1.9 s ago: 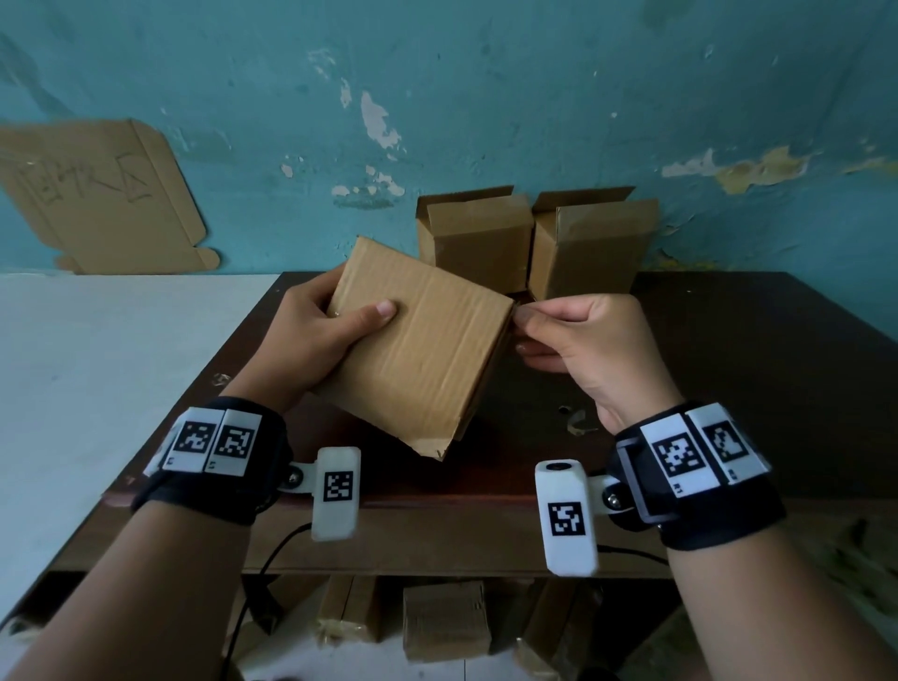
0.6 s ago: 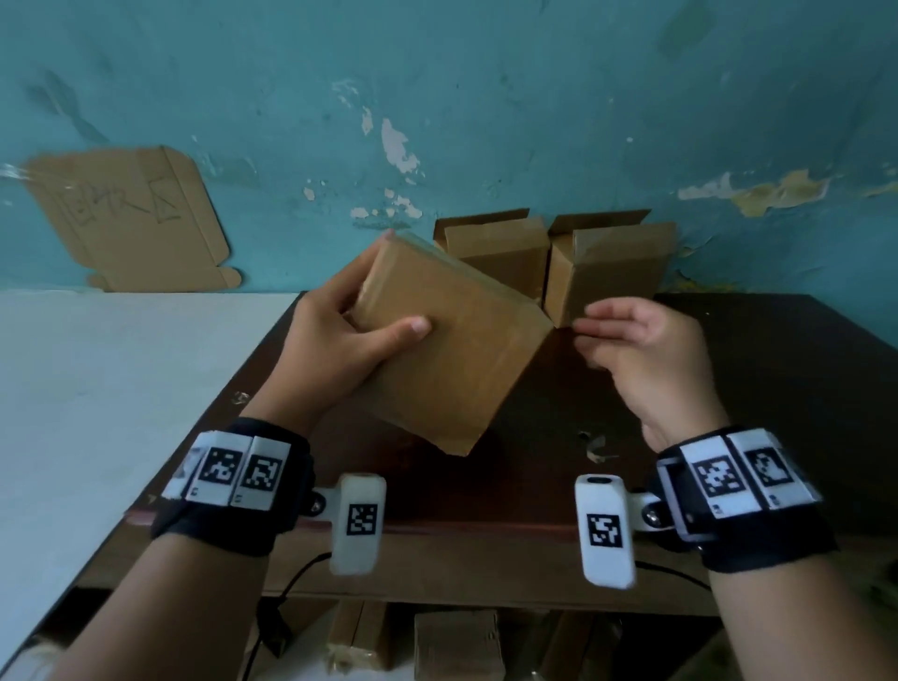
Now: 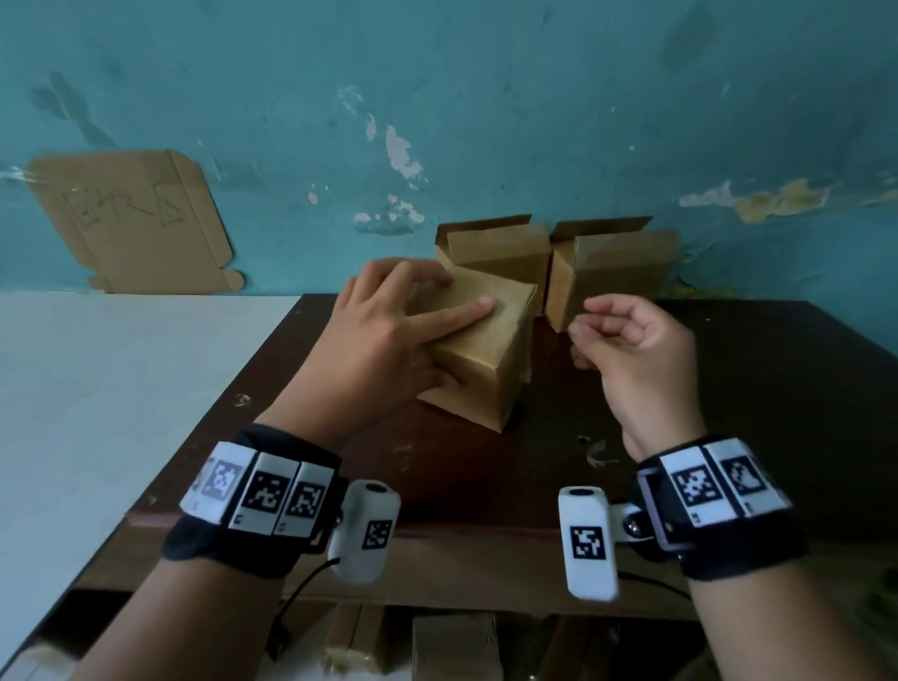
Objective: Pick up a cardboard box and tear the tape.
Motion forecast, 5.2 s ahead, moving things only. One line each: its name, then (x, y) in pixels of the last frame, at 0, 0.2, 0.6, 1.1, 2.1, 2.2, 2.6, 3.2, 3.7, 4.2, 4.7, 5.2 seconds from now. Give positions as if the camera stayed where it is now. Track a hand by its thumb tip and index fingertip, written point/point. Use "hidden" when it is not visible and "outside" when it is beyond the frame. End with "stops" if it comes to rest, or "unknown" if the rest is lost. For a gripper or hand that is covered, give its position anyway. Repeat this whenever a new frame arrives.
small cardboard box: (480, 344) (499, 339) (493, 350) (514, 312) (532, 333) (533, 332) (535, 323) (539, 328) (537, 327) (525, 329) stops
left hand: (453, 383)/(483, 297) (443, 346)/(476, 302) (420, 325)/(450, 301) (458, 344)/(465, 296) (485, 362)/(486, 337) (490, 361)/(490, 334) (482, 366)/(478, 342) (467, 348)/(457, 305) (476, 337)/(469, 303) (463, 344)/(460, 322) (465, 337)/(463, 311) (466, 330)/(478, 292)
right hand: (572, 329)/(582, 303) (571, 329)/(571, 299) (533, 303)/(522, 297) (544, 318)/(568, 294) (566, 298)/(570, 271) (566, 295)/(570, 271) (568, 286)/(576, 268) (566, 295)/(581, 282) (570, 294)/(582, 266) (554, 300)/(570, 267) (565, 298)/(575, 268) (554, 304)/(562, 273)

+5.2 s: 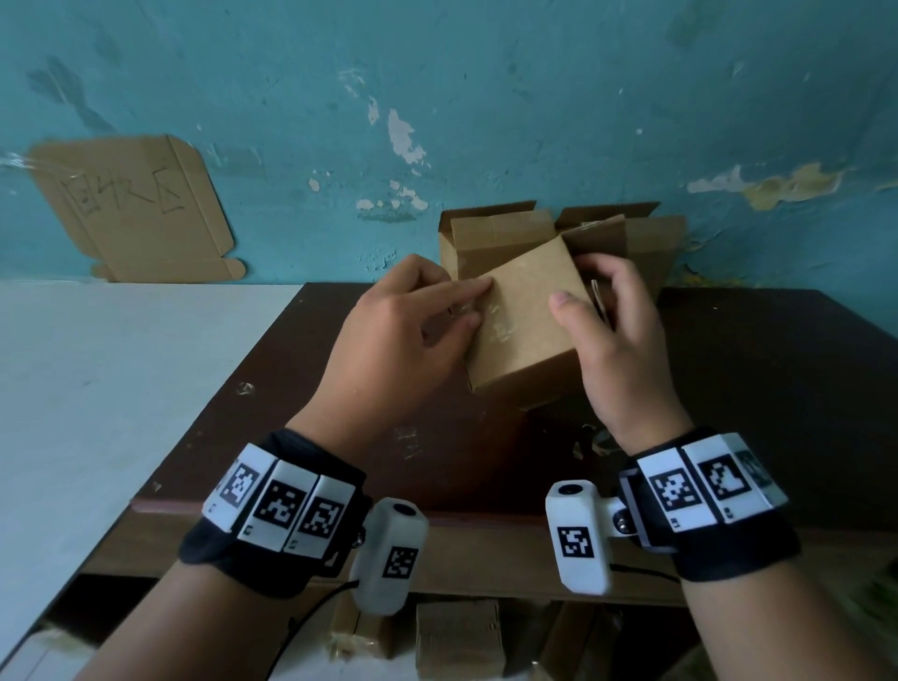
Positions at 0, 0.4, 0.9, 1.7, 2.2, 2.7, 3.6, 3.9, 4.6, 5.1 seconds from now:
small cardboard box: (528, 319) (521, 322) (529, 326) (534, 331) (532, 333) (522, 339) (509, 310) (507, 311) (509, 311) (535, 316)
left hand: (470, 316)/(483, 277) (471, 310)/(471, 297) (475, 317)/(484, 304) (484, 324)/(481, 310) (479, 320)/(478, 298) (459, 324)/(454, 305) (447, 329)/(446, 320) (450, 329)/(451, 321) (450, 327)/(451, 326) (491, 340)/(476, 317)
right hand: (561, 289)/(569, 258) (549, 295)/(558, 261) (557, 293)/(553, 262) (563, 289)/(543, 276) (558, 284)/(539, 281) (536, 287)/(523, 287) (529, 277)/(539, 253) (522, 273)/(532, 249) (528, 274)/(534, 250) (564, 258)/(555, 249)

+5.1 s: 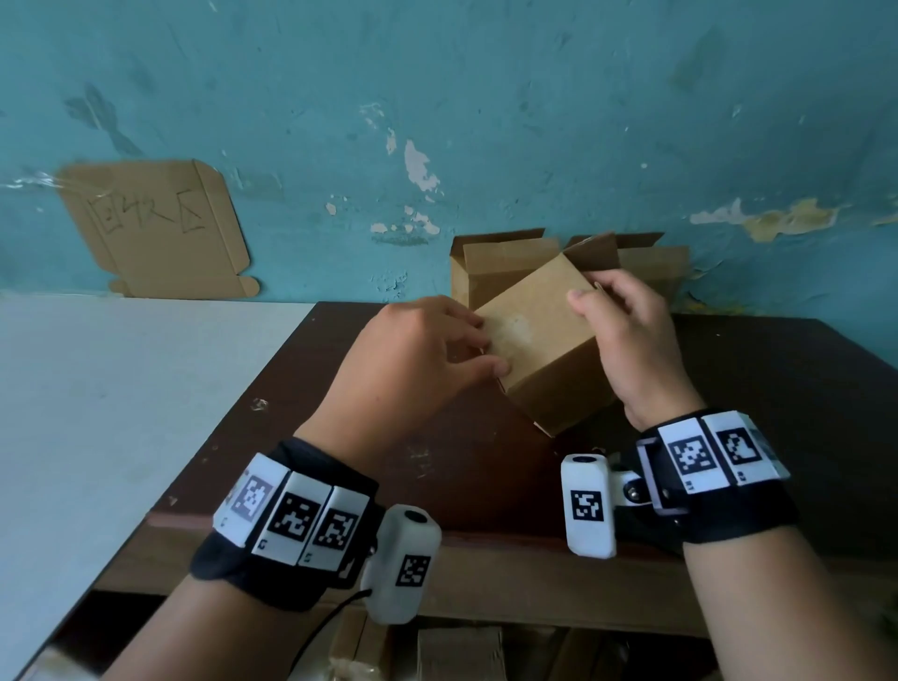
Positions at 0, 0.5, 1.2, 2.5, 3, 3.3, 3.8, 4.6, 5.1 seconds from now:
small cardboard box: (549, 340) (535, 342) (553, 299) (537, 312) (533, 355) (533, 365) (523, 365) stops
left hand: (506, 362)/(492, 340) (482, 350)/(475, 347) (491, 344)/(470, 273) (479, 348)/(505, 311) (507, 359)/(509, 360) (514, 371)/(508, 366) (500, 362)/(497, 368) (497, 366)/(512, 346) (491, 364)/(494, 357)
right hand: (577, 286)/(567, 277) (560, 291)/(549, 285) (614, 286)/(612, 247) (580, 300)/(595, 248) (552, 302)/(534, 289) (545, 303)/(526, 300) (536, 302)/(516, 304) (539, 301)/(520, 311) (531, 296)/(522, 315)

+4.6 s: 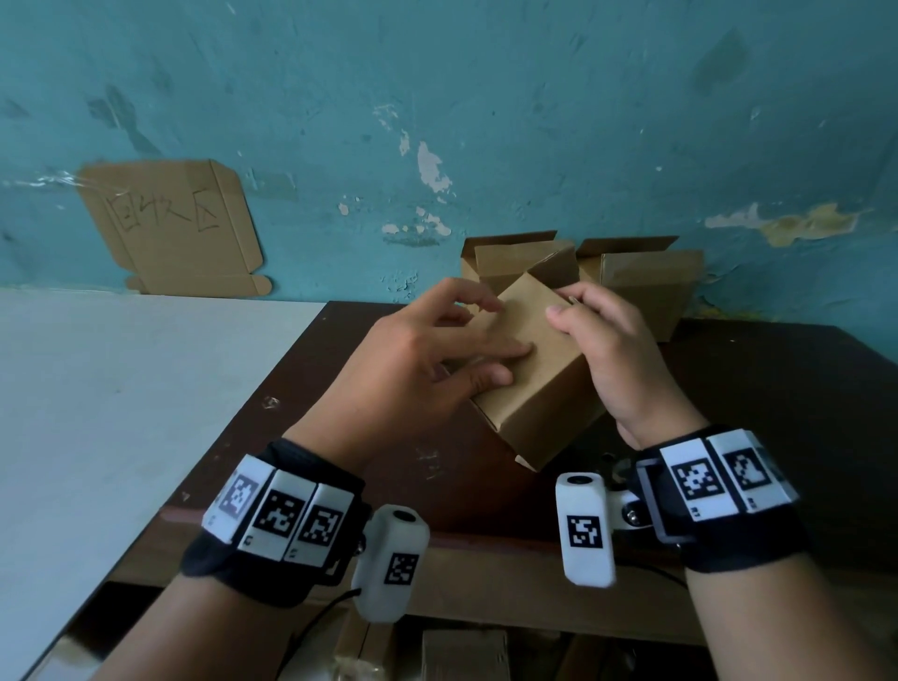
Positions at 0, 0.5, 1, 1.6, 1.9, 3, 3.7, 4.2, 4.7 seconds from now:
small cardboard box: (535, 369) (533, 370) (516, 373) (517, 370) (535, 368) (529, 372) (535, 332) (507, 317) (510, 322)
strip of clear tape: hidden hidden hidden hidden hidden hidden (495, 326) (461, 299) (425, 295)
left hand: (509, 370)/(524, 350) (503, 368)/(506, 360) (481, 367)/(479, 374) (468, 369)/(479, 367) (486, 375)/(507, 355) (486, 364)/(493, 374) (499, 345)/(482, 347) (463, 322)/(456, 332) (406, 304)/(418, 314)
right hand: (552, 304)/(532, 314) (544, 300)/(534, 319) (523, 305)/(513, 319) (526, 304)/(512, 315) (549, 298)/(535, 316) (539, 311)/(519, 319) (563, 298)/(563, 272) (511, 325)/(557, 281) (527, 333)/(551, 302)

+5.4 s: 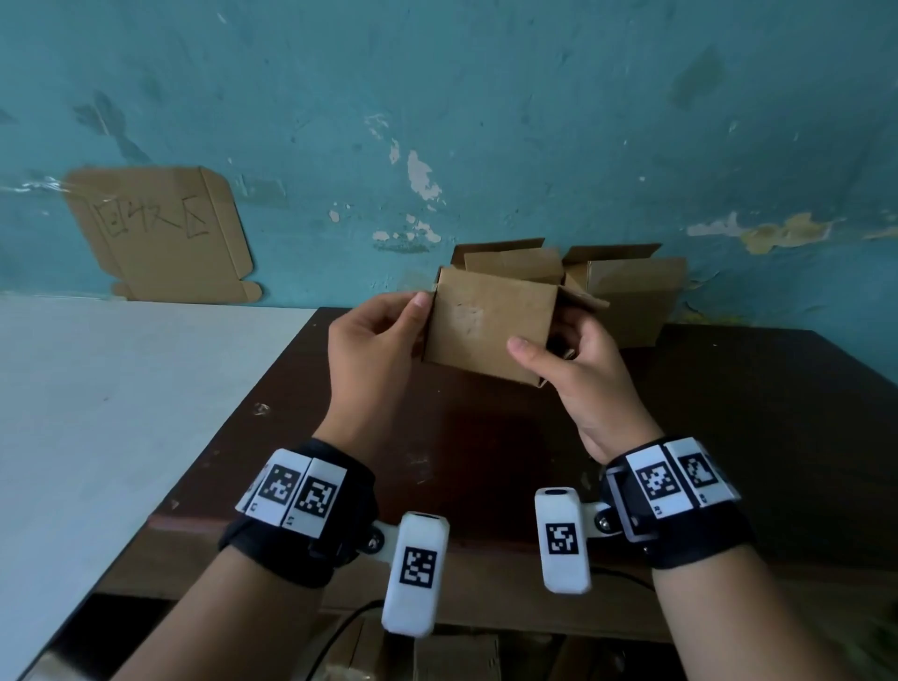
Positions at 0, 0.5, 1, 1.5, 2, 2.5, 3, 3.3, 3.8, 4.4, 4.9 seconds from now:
small cardboard box: (494, 326) (501, 325) (504, 328) (498, 343) (506, 352) (503, 349) (515, 336) (521, 335) (534, 337) (513, 338) (527, 331)
strip of clear tape: (425, 303) (427, 310) (472, 312) (488, 334) (495, 345) (482, 337) (457, 321) (441, 327) (391, 332) (425, 319) (398, 322)
left hand: (420, 297)/(429, 302) (415, 308)/(424, 313) (457, 315)/(466, 317) (478, 336)/(490, 338) (472, 343)/(489, 351) (482, 335)/(501, 343) (428, 316)/(437, 326) (405, 317)/(418, 325) (352, 329)/(368, 328) (468, 344)/(424, 334) (411, 329)/(432, 329)
right hand: (506, 340)/(531, 311) (516, 341)/(534, 310) (528, 333)/(561, 297) (487, 329)/(564, 300) (516, 336)/(557, 320) (513, 347)/(540, 321) (540, 328)/(553, 314) (557, 329)/(565, 315) (577, 335)/(577, 317) (541, 332)/(564, 308) (572, 326)/(567, 311)

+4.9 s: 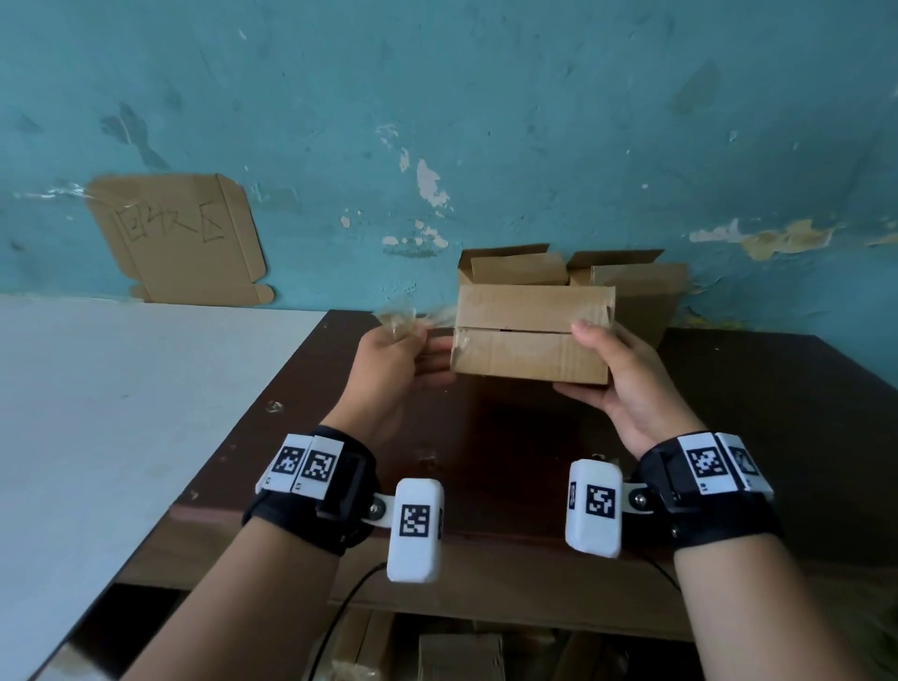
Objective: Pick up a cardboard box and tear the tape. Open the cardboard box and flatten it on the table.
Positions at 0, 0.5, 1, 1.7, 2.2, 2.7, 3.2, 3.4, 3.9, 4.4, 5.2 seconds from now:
small cardboard box: (532, 333) (517, 345) (535, 335) (524, 351) (546, 333) (548, 333) (542, 333) (542, 332) (536, 305) (537, 281) (536, 290)
strip of clear tape: (410, 322) (405, 319) (436, 318) (382, 331) (397, 334) (417, 393) (440, 426) (438, 445) (427, 444) stops
left hand: (420, 330)/(440, 330) (423, 349)/(434, 327) (463, 332)/(465, 317) (397, 335)/(396, 328) (413, 342)/(402, 331) (416, 409)/(408, 387) (415, 434)/(434, 443) (395, 427)/(432, 427) (454, 293)/(469, 293) (470, 304)/(451, 253) (406, 271)/(418, 284)
right hand: (575, 328)/(571, 314) (562, 334)/(554, 321) (579, 327)/(574, 318) (573, 336)/(556, 323) (599, 326)/(586, 311) (599, 327)/(592, 312) (590, 326)/(583, 311) (584, 321)/(582, 309) (585, 298)/(575, 277) (584, 279)/(578, 279) (590, 293)/(585, 282)

